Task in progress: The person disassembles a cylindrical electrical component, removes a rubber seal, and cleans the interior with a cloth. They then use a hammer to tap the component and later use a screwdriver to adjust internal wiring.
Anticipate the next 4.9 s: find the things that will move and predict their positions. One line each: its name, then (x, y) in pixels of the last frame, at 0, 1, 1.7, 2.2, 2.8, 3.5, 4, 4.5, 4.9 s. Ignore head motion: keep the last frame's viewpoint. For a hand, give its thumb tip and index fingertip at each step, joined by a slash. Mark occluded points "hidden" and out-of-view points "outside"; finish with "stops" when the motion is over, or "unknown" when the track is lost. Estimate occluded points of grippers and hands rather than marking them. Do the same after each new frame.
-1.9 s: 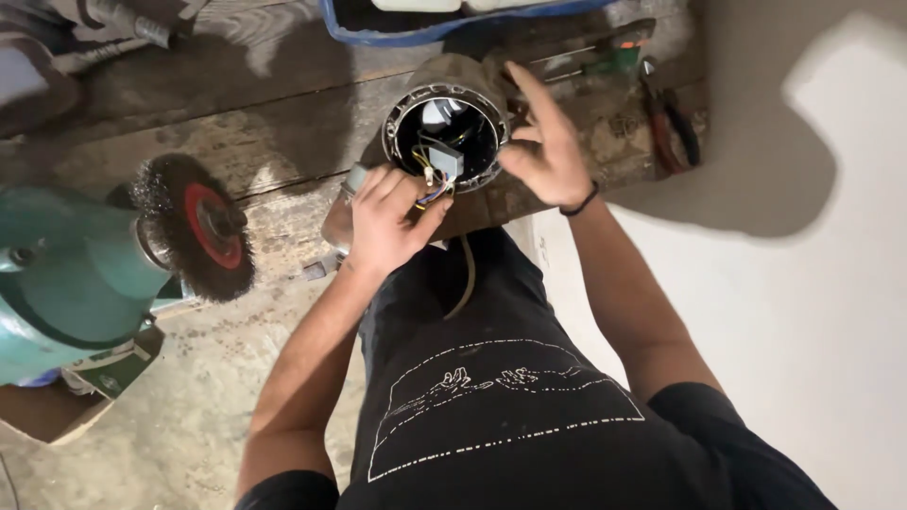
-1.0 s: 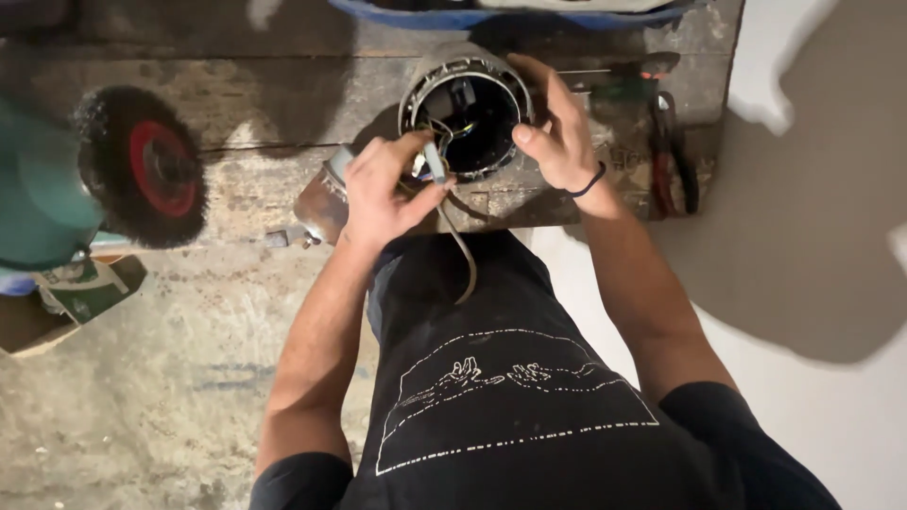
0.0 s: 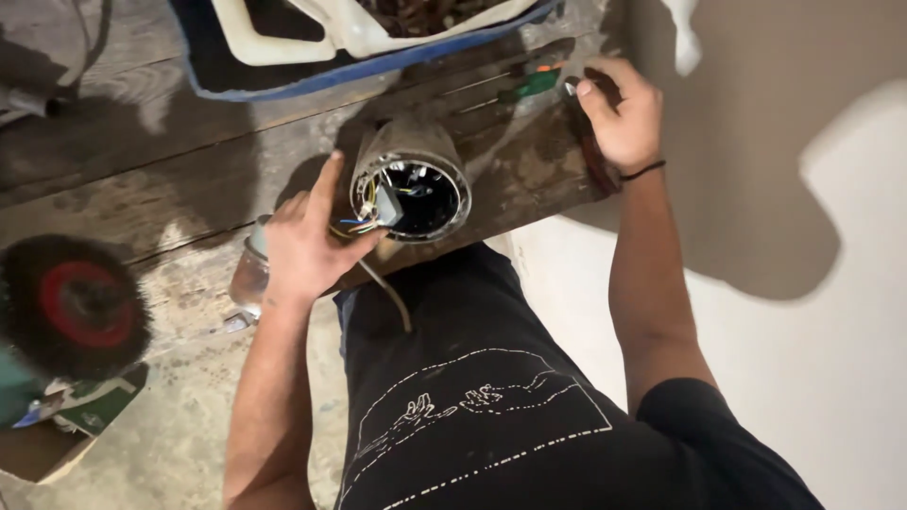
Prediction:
cylindrical metal housing with wiring: (412, 187) (407, 186) (396, 186) (396, 191) (398, 178) (402, 171) (414, 168) (435, 157) (445, 148)
long screwdriver with black and orange handle: (529, 69) (582, 98) hidden hidden (461, 235) (396, 218) (413, 222) (468, 183) (461, 171)
left hand: (379, 230)/(331, 150) (373, 221)/(347, 159) (356, 211)/(336, 162) (395, 251)/(372, 161) (403, 238)/(370, 130) (411, 233)/(375, 128) (419, 232)/(387, 129) (429, 228)/(407, 129) (433, 224)/(424, 128)
right hand: (581, 82)/(586, 62) (620, 99)/(632, 71) (430, 210)/(445, 131) (428, 181)/(380, 122) (620, 253)/(576, 259) (493, 273)/(484, 253) (446, 276)/(447, 258) (536, 246)/(506, 247) (493, 261)/(489, 256)

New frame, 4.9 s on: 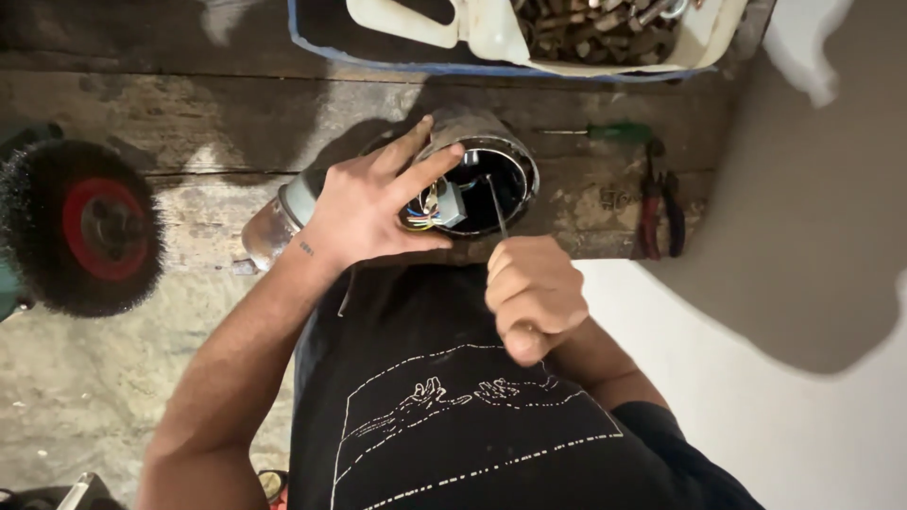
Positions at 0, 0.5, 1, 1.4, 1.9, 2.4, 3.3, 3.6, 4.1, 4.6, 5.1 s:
cylindrical metal housing with wiring: (475, 173) (472, 162) (466, 160) (473, 161) (475, 187) (482, 179) (482, 176) (489, 171) (494, 172) (495, 170) (498, 163)
long screwdriver with black and orange handle: (506, 238) (508, 234) (504, 213) (513, 204) (528, 264) (524, 260) (524, 258) (517, 255) (541, 257) (541, 255) (533, 246)
left hand: (441, 248)/(458, 149) (444, 244)/(451, 129) (441, 236)/(450, 136) (437, 239)/(461, 157) (443, 256)/(456, 165) (447, 249)/(462, 154) (448, 246)/(463, 152) (451, 245)/(468, 149) (456, 246)/(474, 148) (458, 244)/(476, 148) (464, 242)/(478, 146)
right hand: (514, 338)/(504, 317) (544, 336)/(517, 307) (514, 301)/(501, 290) (518, 292)/(510, 288) (533, 351)/(524, 339) (521, 377)/(510, 334) (538, 365)/(521, 334) (499, 386)/(516, 351) (559, 373)/(546, 345) (574, 370)/(546, 339) (537, 419)/(523, 346)

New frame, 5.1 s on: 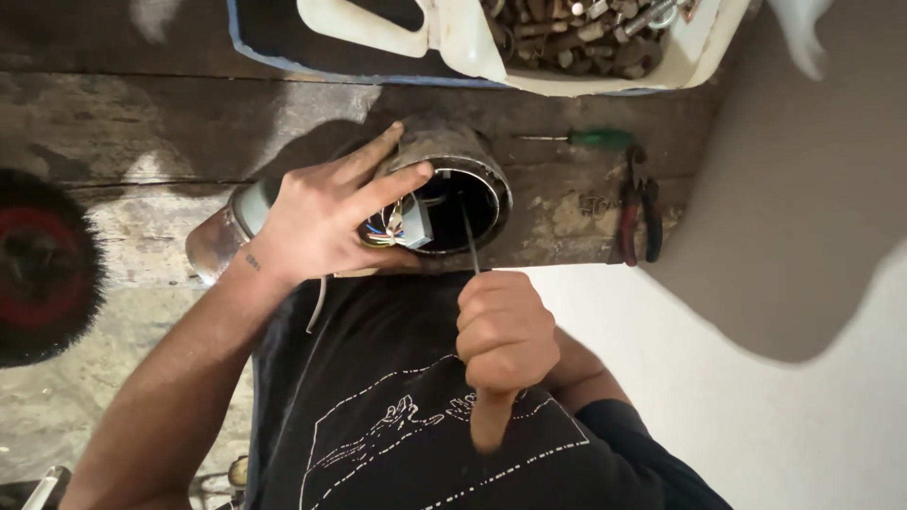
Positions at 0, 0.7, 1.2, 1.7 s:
long screwdriver with black and orange handle: (478, 272) (486, 269) (469, 262) (465, 257)
right hand: (480, 457)/(469, 377) (511, 388)/(485, 346) (464, 377)/(454, 347) (446, 361)/(456, 346)

